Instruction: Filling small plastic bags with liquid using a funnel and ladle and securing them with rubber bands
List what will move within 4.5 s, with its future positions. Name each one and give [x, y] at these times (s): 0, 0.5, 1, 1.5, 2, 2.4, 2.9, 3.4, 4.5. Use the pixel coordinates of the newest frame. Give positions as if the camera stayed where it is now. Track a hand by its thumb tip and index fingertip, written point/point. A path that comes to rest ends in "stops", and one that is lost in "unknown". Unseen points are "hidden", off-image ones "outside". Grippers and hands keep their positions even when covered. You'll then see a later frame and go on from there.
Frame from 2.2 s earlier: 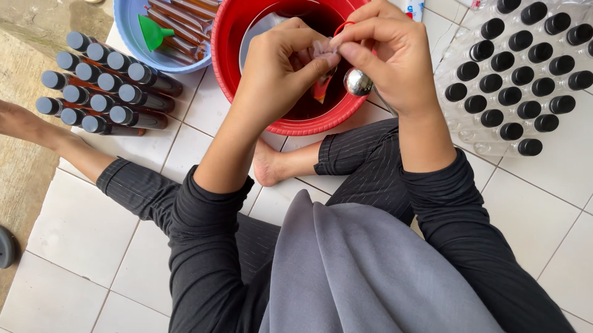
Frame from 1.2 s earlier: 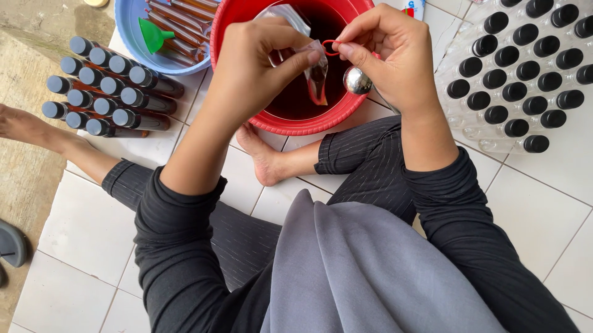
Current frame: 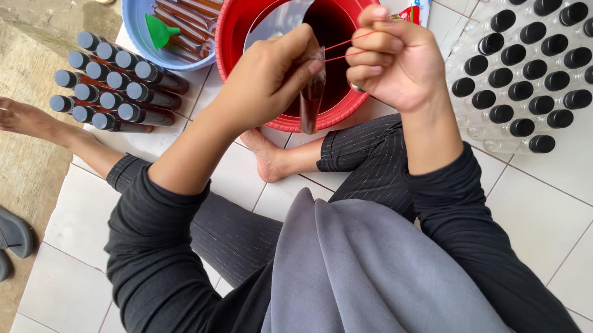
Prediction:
plastic bag filled with brown liquid: [311, 94] [304, 82] [292, 72] [339, 81] [303, 80] [271, 79] outside [286, 88] outside
red rubber band: [348, 48] [316, 15] [311, 51] [358, 50] [358, 15] outside hidden hidden [232, 43]
left hand: [320, 61]/[310, 66] [306, 46]/[296, 48] [289, 35]/[281, 41] [343, 30]/[329, 36] [421, 53]/[438, 43] [308, 26]/[307, 32] outside [286, 16]/[278, 20] [224, 37]/[223, 41]
right hand: [379, 28]/[386, 17] [317, 49]/[309, 13] [347, 49]/[343, 31] [395, 57]/[397, 38] [332, 132]/[381, 114] outside [306, 95]/[312, 91] [319, 16]/[324, 19] [260, 73]/[259, 64]

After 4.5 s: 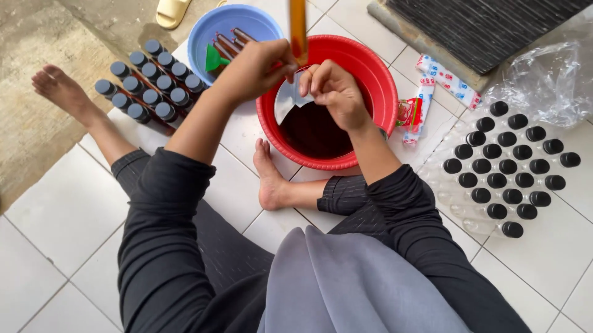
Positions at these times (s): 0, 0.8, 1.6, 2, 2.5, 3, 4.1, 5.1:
plastic bag filled with brown liquid: [298, 28] [308, 86] [276, 142] [265, 160] [265, 160] [255, 150] [265, 155] [263, 157]
red rubber band: [303, 70] [312, 82] [270, 105] hidden hidden hidden [265, 140] [265, 141]
left hand: [290, 68]/[290, 70] [313, 92]/[300, 97] [264, 106]/[265, 102] [247, 136]/[257, 139] [255, 139]/[256, 133] [256, 153]/[241, 148] [266, 145]/[264, 133] [250, 147]/[258, 118]
right hand: [316, 98]/[318, 91] [320, 82]/[345, 33] [267, 107]/[278, 60] [248, 143]/[237, 92] [255, 145]/[241, 96] [258, 141]/[243, 112] [267, 143]/[273, 99] [272, 151]/[273, 121]

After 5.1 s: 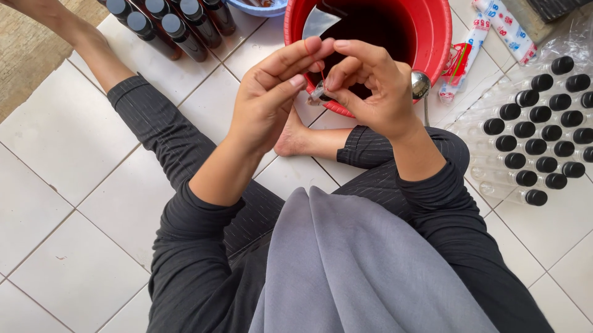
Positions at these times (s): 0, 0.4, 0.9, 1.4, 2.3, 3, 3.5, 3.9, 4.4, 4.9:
plastic bag filled with brown liquid: [316, 95] [309, 111] [319, 114] [311, 115] [321, 120] [333, 87] [325, 69] [322, 60] [328, 68] [332, 91]
red rubber band: [322, 74] [318, 72] [314, 70] [321, 96] [332, 99] [334, 68] [325, 65] [327, 61] [334, 59] [335, 61]
left hand: [304, 80]/[316, 41] [316, 65]/[323, 54] [322, 84]/[327, 66] [321, 108]/[333, 71] [325, 109]/[340, 80] [328, 68]/[304, 23] [319, 63]/[296, 29] [322, 64]/[312, 47] [328, 64]/[329, 59] [328, 59]/[322, 72]
right hand: [323, 89]/[338, 47] [318, 84]/[322, 71] [320, 87]/[338, 70] [317, 96]/[315, 73] [333, 94]/[369, 103] [343, 61]/[340, 38] [319, 68]/[328, 27] [328, 59]/[342, 23] [338, 55]/[350, 20] [338, 55]/[356, 15]

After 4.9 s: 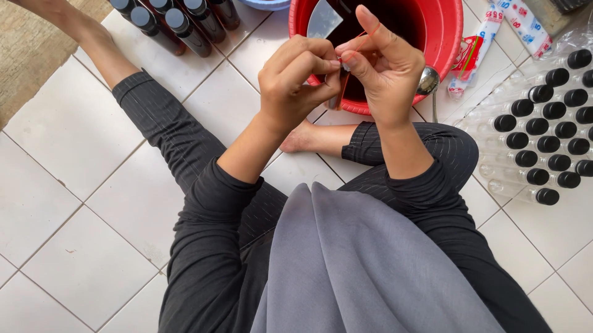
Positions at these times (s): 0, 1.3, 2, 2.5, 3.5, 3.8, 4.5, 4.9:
plastic bag filled with brown liquid: [337, 91] [303, 101] [324, 113] [449, 138] [515, 169] [535, 164] [510, 161] [512, 159]
red rubber band: [340, 60] hidden [334, 104] [464, 134] [535, 146] [550, 150] [526, 138] [536, 131]
left hand: [333, 58]/[327, 71] [307, 101]/[298, 94] [307, 97]/[330, 101] [441, 130]/[437, 133] [526, 145]/[541, 123] [546, 147]/[570, 122] [524, 140]/[537, 132] [524, 146]/[537, 125]
right hand: [344, 53]/[362, 11] [299, 100]/[299, 92] [336, 105]/[345, 104] [466, 137]/[492, 141] [539, 149]/[568, 163] [547, 152]/[571, 172] [527, 143]/[524, 169] [552, 132]/[545, 149]

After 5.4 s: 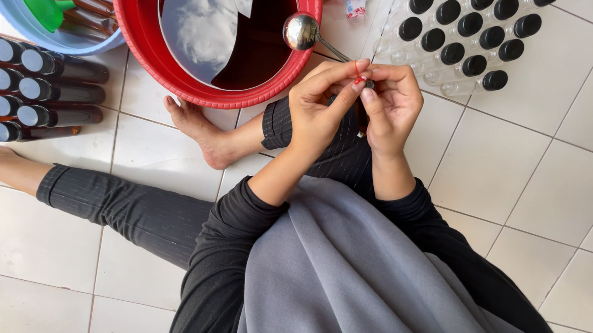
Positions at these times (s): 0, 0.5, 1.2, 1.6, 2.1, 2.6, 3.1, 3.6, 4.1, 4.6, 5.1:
plastic bag filled with brown liquid: [362, 115] [362, 116] [364, 128] [328, 110] [327, 116] [355, 96] [390, 91] [403, 91] [402, 93] [371, 92] [354, 102]
red rubber band: [358, 76] [359, 84] [349, 98] [340, 102] [328, 108] [362, 91] [389, 73] [399, 83] [396, 85] [393, 80] [381, 86]
left hand: [361, 83]/[361, 64] [348, 87]/[361, 76] [342, 101]/[347, 104] [322, 107]/[317, 109] [318, 113]/[319, 109] [350, 94]/[339, 98] [379, 90]/[373, 97] [385, 94]/[384, 98] [379, 99]/[378, 105] [386, 83]/[369, 70] [378, 110]/[348, 98]
right hand: [368, 87]/[372, 76] [366, 82]/[378, 86] [351, 99]/[363, 92] [336, 105]/[338, 94] [343, 108]/[341, 98] [385, 85]/[405, 88] [396, 57]/[430, 23] [407, 53]/[470, 3] [396, 54]/outside [408, 57]/[421, 14] [382, 92]/[402, 15]

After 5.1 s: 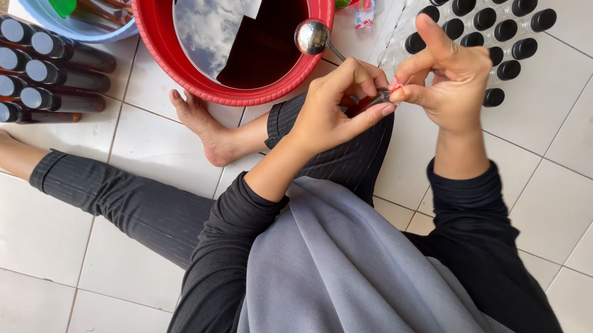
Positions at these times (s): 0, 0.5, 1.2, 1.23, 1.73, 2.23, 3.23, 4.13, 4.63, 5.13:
plastic bag filled with brown liquid: [371, 100] [332, 75] outside outside hidden hidden hidden hidden hidden hidden
red rubber band: [396, 88] [346, 59] hidden hidden hidden hidden hidden hidden hidden hidden
green plastic funnel: [63, 6] [63, 6] [63, 6] [63, 6] [63, 18] [113, 36] [209, 70] [196, 75] [82, 118] [64, 188]
empty clear plastic bag: hidden hidden hidden hidden hidden hidden hidden [242, 70] [211, 110] [182, 137]
left hand: [393, 109]/[365, 96] [348, 79]/[341, 56] [214, 107]/[210, 97] [212, 111]/[210, 101] [176, 137]/[174, 127] [164, 120]/[157, 104] [180, 86]/[196, 74] [237, 69]/[228, 63] [146, 97]/[149, 99] [127, 149]/[112, 150]
right hand: [396, 94]/[422, 21] [400, 54]/[420, 5] [140, 4]/[140, 8] outside [107, 5]/[82, 5] unknown

